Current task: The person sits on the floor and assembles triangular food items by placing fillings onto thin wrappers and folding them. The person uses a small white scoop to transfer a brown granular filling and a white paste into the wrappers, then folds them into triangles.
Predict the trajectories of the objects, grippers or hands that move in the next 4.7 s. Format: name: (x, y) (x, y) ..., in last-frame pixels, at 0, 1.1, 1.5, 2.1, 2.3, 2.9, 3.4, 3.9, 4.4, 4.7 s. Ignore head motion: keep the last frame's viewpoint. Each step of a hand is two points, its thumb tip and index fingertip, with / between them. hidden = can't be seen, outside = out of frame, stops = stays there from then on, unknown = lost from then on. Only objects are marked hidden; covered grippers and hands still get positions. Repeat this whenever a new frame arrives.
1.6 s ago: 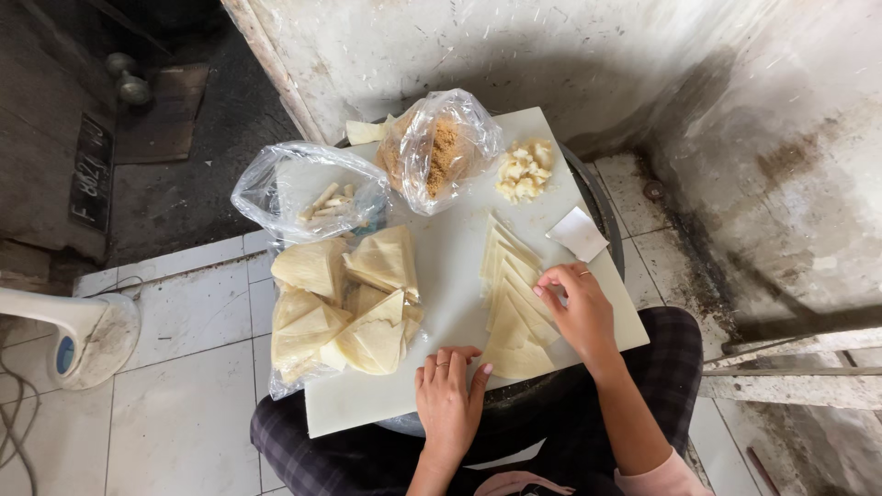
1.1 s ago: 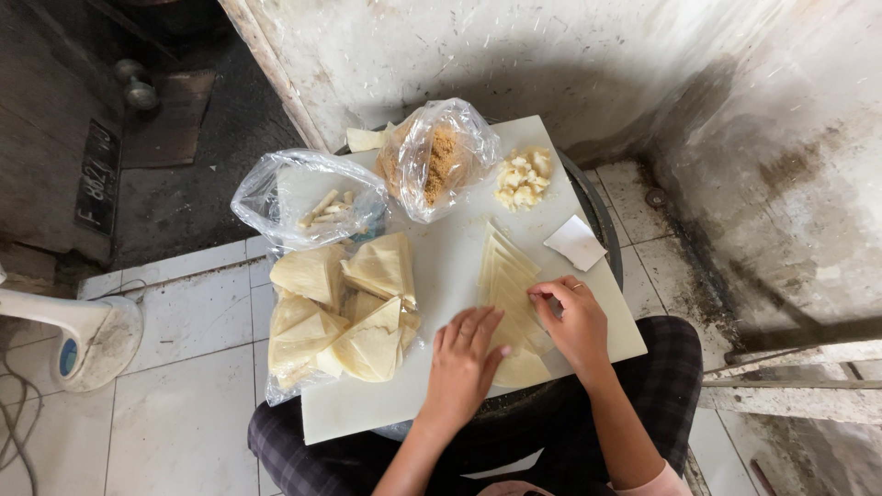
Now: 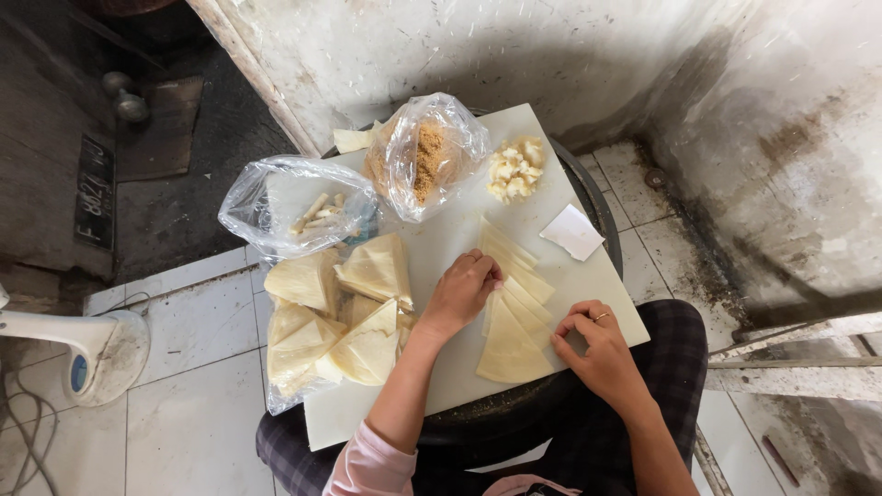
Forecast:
left hand: (501, 282)/(494, 278) (487, 257)/(484, 248) (493, 266)/(489, 260) (491, 260)/(487, 256) (490, 259)/(487, 255) (455, 238)/(459, 230) stops
right hand: (555, 342)/(562, 334) (557, 320)/(561, 316) (555, 318)/(560, 314) (552, 314)/(559, 310) (552, 313)/(559, 310) (565, 307)/(575, 295) (544, 203)/(541, 192) (547, 218)/(516, 188) (548, 200)/(521, 172) (551, 214)/(515, 189)

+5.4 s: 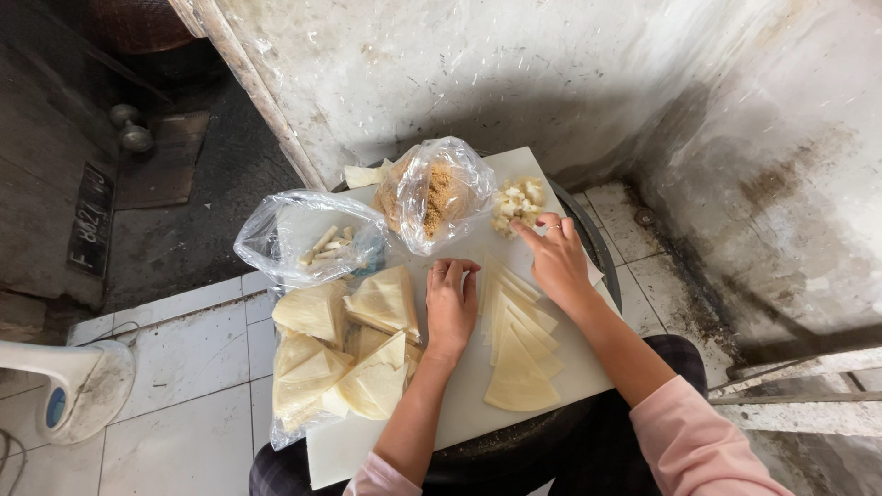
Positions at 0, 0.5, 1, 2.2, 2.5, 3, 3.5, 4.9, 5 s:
left hand: (470, 274)/(471, 268) (469, 273)/(469, 268) (486, 277)/(475, 263) (506, 362)/(477, 269) (506, 362)/(477, 270) (504, 362)/(476, 270) (504, 361)/(477, 271) (506, 361)/(499, 280) (504, 362)/(499, 282)
right hand: (546, 252)/(515, 226) (547, 251)/(520, 233) (543, 336)/(515, 322) (554, 347)/(511, 331) (555, 365)/(506, 343) (554, 325)/(500, 314) (555, 313)/(502, 298) (557, 305)/(517, 283) (563, 313)/(519, 291)

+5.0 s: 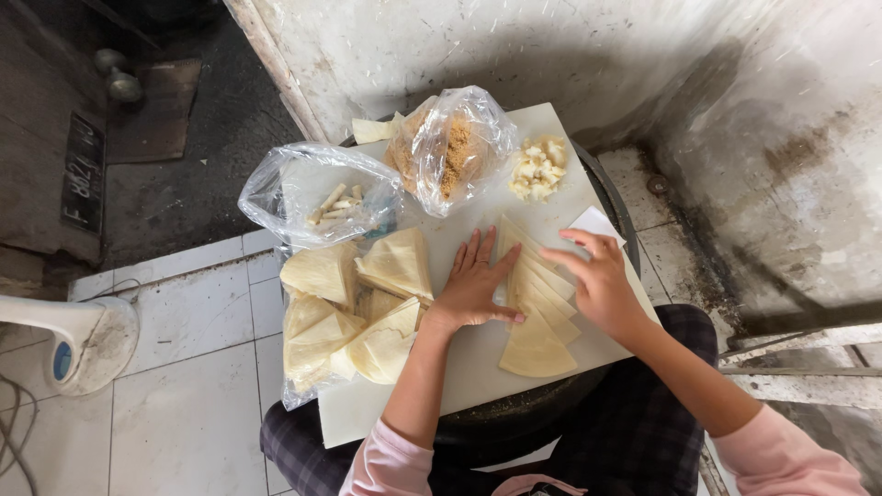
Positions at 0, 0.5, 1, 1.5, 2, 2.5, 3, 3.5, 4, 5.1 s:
left hand: (521, 327)/(517, 245) (521, 331)/(519, 246) (521, 333)/(500, 235) stops
right hand: (585, 278)/(541, 255) (567, 327)/(523, 306) (577, 289)/(514, 290) (572, 254)/(508, 259) (564, 248)/(512, 238) (577, 248)/(526, 234) (568, 210)/(529, 182) (571, 211)/(533, 202) (560, 261)/(529, 247) (565, 247)/(522, 245)

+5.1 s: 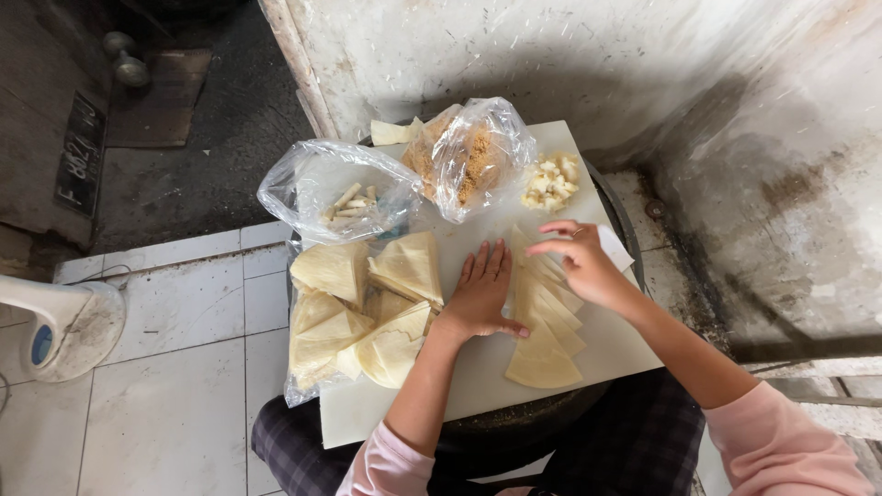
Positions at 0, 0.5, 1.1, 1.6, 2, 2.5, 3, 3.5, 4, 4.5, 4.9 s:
right hand: (571, 262)/(530, 257) (571, 266)/(551, 261) (566, 249)/(533, 246) (565, 250)/(519, 237) (567, 246)/(512, 249) (569, 266)/(519, 252) (578, 248)/(527, 233) (557, 281)/(516, 263) (569, 249)/(522, 232) (573, 286)/(553, 269) (571, 271)/(532, 253)

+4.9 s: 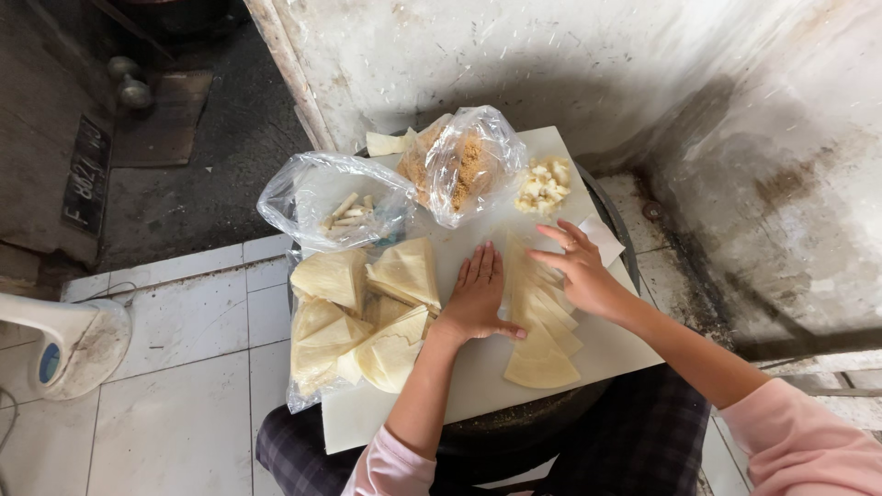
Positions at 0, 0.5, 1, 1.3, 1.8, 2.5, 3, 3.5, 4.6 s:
single thin triangular wrapper: (539, 357) (539, 357) (539, 357) (539, 357) (539, 357) (542, 358) (541, 355) (522, 360) (511, 363)
right hand: (567, 273)/(527, 257) (585, 275)/(550, 256) (624, 299)/(578, 293) (624, 349)/(564, 342) (613, 366)/(560, 354) (582, 338)/(548, 334) (559, 372)/(555, 333) (558, 386)/(545, 358) (575, 362)/(571, 326)

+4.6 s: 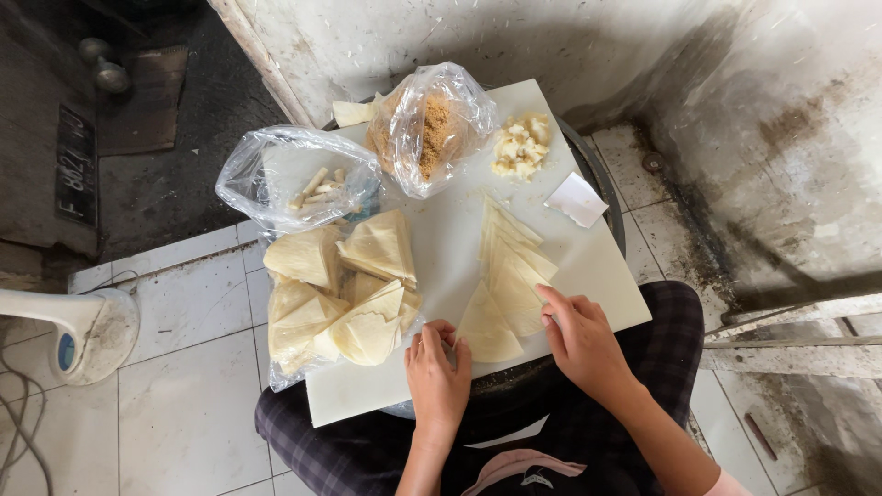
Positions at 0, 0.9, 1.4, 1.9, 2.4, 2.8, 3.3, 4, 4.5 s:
small white paper scoop: (576, 200) (554, 209) (520, 158) (437, 144) (438, 140) (447, 138) (492, 255) (496, 343) (499, 327)
left hand: (462, 342)/(450, 335) (453, 355)/(434, 335) (452, 353)/(435, 336) (454, 354)/(436, 334) (453, 353)/(436, 333) (451, 352)/(434, 332) (447, 356)/(432, 332) (453, 356)/(437, 332) (451, 357)/(437, 337)
right hand: (547, 324)/(540, 287) (557, 203)/(584, 160) (532, 171)/(554, 133) (442, 145)/(459, 118) (445, 140)/(466, 125) (457, 140)/(479, 125) (510, 261)/(528, 244) (516, 355)/(520, 344) (530, 348)/(527, 344)

